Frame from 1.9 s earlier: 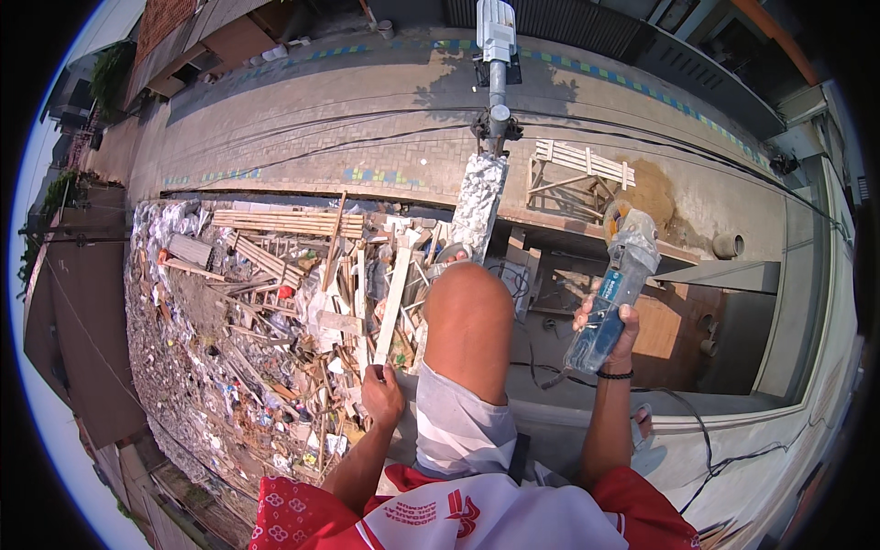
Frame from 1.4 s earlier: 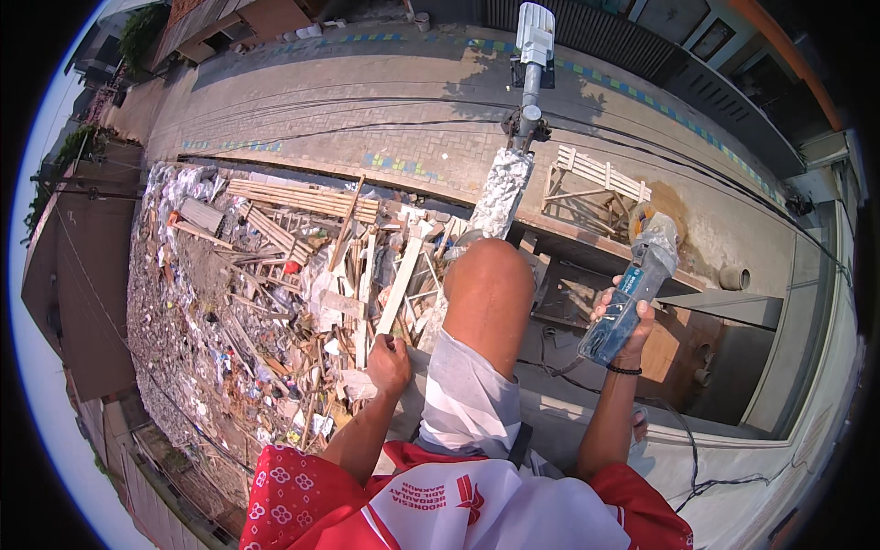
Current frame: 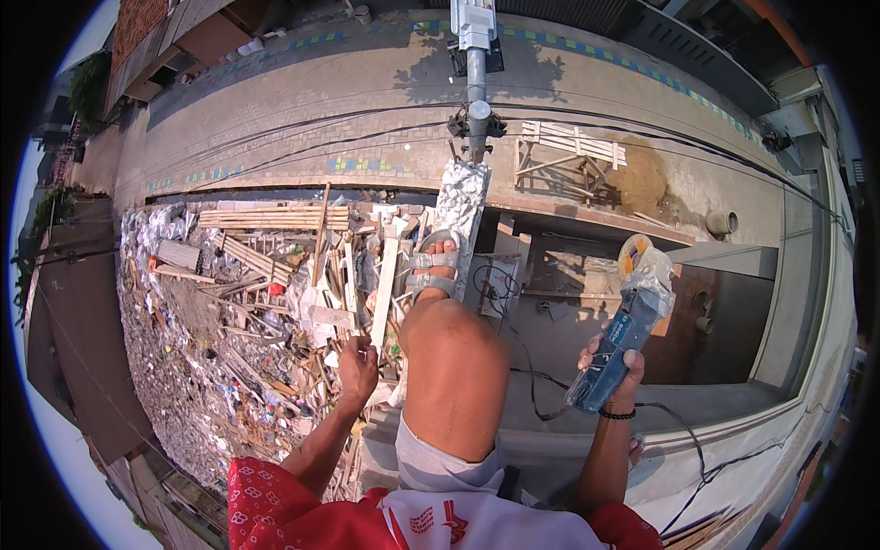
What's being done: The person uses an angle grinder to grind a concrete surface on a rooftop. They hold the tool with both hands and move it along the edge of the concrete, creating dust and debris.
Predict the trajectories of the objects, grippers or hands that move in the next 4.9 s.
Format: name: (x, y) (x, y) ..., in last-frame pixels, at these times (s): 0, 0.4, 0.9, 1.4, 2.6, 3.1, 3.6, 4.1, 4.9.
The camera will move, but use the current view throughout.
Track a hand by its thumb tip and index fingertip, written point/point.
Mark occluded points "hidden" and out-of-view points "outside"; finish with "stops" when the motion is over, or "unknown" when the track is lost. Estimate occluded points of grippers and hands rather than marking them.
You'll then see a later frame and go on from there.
blue angle grinder: (626, 330) (610, 327) (580, 302) (574, 296) (557, 286) (567, 290) (563, 279) (546, 271) (534, 263)
left hand: (371, 348)/(368, 345) (456, 190)/(438, 186) (448, 187)/(448, 182) (466, 177)/(463, 172) (462, 171)/(453, 173) (464, 210)/(456, 209) (524, 281)/(524, 285) (531, 254)/(542, 286) (522, 239)/(543, 272)
right hand: (632, 354)/(607, 325) (619, 344)/(595, 325) (586, 321)/(562, 305) (579, 319)/(554, 304) (561, 306)/(537, 295) (570, 314)/(548, 299) (565, 300)/(543, 287) (554, 291)/(521, 285) (535, 280)/(515, 271)

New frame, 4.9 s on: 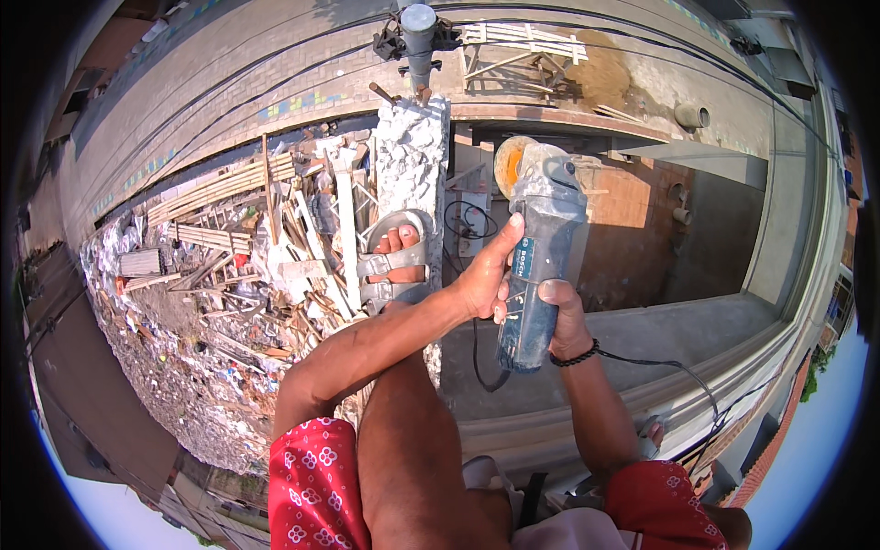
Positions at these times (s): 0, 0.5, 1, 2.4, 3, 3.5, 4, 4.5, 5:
blue angle grinder: (539, 254) (507, 200) (495, 155) (482, 149) stops
left hand: (516, 217)/(548, 252) (483, 198)/(509, 209) (479, 167)/(491, 186) (467, 157)/(487, 182) (470, 158)/(485, 187) (472, 161)/(484, 185) stops
right hand: (545, 287)/(510, 263) (510, 218)/(494, 214) (493, 154)/(481, 165) (474, 143)/(469, 155) stops

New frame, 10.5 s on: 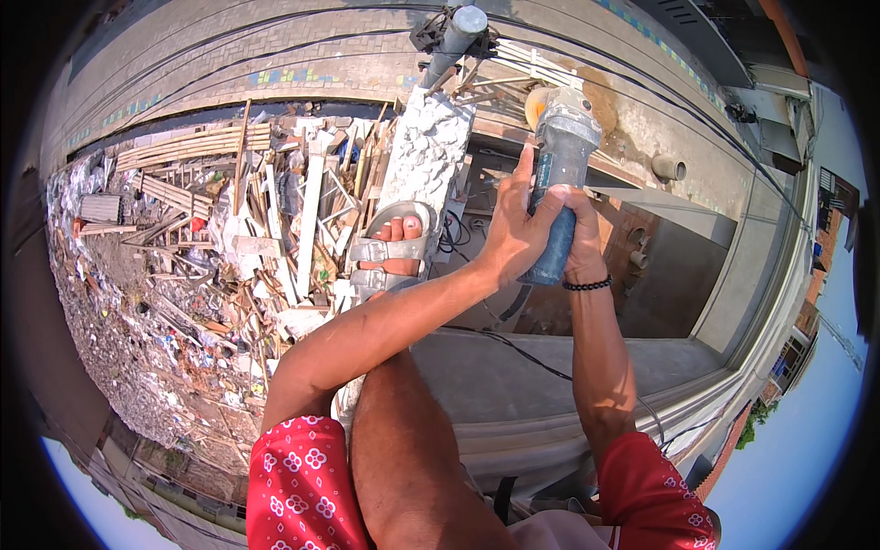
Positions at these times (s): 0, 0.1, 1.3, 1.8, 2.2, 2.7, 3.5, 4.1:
blue angle grinder: (560, 179) (561, 183) (570, 210) (575, 219) (583, 228) (585, 225) (588, 233) (595, 228)
short rusty rebar piece: (476, 99) (476, 99) (515, 80) (524, 62) (507, 76) (486, 98) (523, 66) (498, 83)
left hand: (561, 192)/(525, 151) (562, 195)/(528, 154) (535, 72)/(519, 76) (539, 57)/(520, 58) (542, 60)/(519, 95) (515, 85)/(493, 114) (544, 54)/(526, 76) (523, 69)/(504, 91)
right hand: (565, 189)/(536, 180) (568, 193)/(539, 184) (581, 216)/(548, 205) (592, 226)/(555, 211) (603, 232)/(564, 213) (599, 235)/(561, 216) (604, 245)/(565, 221) (609, 250)/(570, 223)

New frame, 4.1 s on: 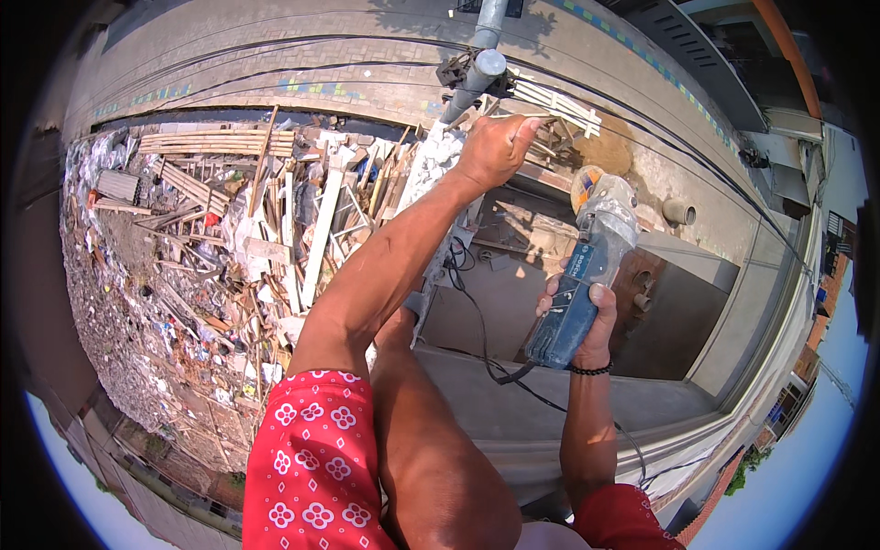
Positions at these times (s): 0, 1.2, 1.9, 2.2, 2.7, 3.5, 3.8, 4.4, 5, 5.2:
blue angle grinder: (587, 268) (588, 284) (590, 291) (588, 293) (587, 300) (579, 295) (580, 301) stops
short rusty rebar piece: (513, 135) (522, 128) (528, 129) (518, 125) (544, 99) (521, 121) (517, 111) (537, 113) (509, 122) (516, 120)
left hand: (537, 121)/(519, 138) (542, 113)/(526, 131) (551, 113)/(538, 128) (541, 111)/(523, 130) (565, 89)/(547, 107) (545, 106)/(525, 128) (540, 98)/(527, 115) (561, 104)/(545, 117) (534, 108)/(515, 130) (536, 106)/(519, 127)
right hand: (597, 289)/(566, 262) (598, 304)/(566, 277) (599, 309)/(569, 284) (597, 313)/(566, 284) (598, 317)/(565, 295) (589, 317)/(558, 291) (587, 323)/(556, 299) (593, 328)/(563, 303) stops

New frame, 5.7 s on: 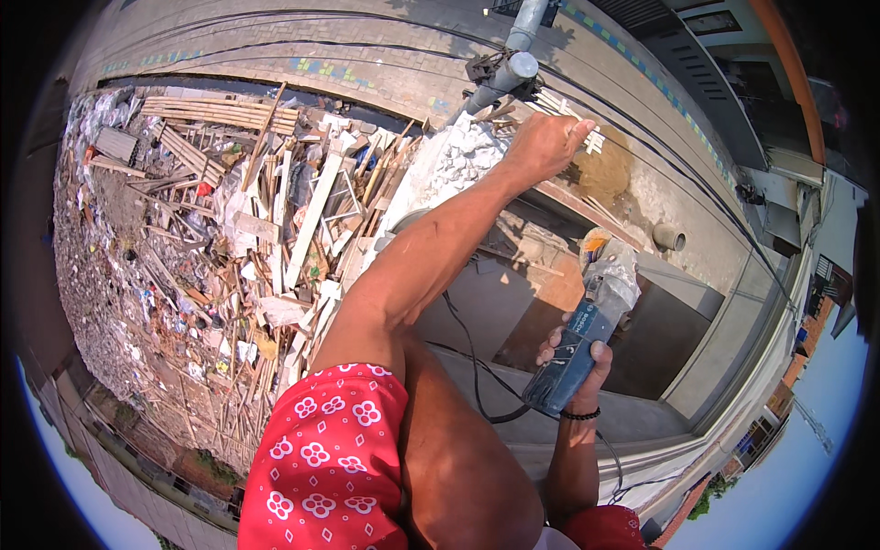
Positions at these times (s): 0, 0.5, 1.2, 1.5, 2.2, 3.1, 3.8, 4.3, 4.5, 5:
short rusty rebar piece: (569, 132) (525, 146) (574, 132) (511, 157) (497, 173) (535, 132) (511, 165) (498, 172) (566, 211) (520, 246)
left hand: (591, 124)/(572, 135) (552, 133)/(533, 151) (596, 125)/(574, 139) (540, 149)/(519, 166) (525, 158)/(505, 175) (554, 116)/(537, 140) (534, 160)/(529, 148) (518, 168)/(520, 161) (580, 213)/(589, 200) (524, 255)/(525, 234)

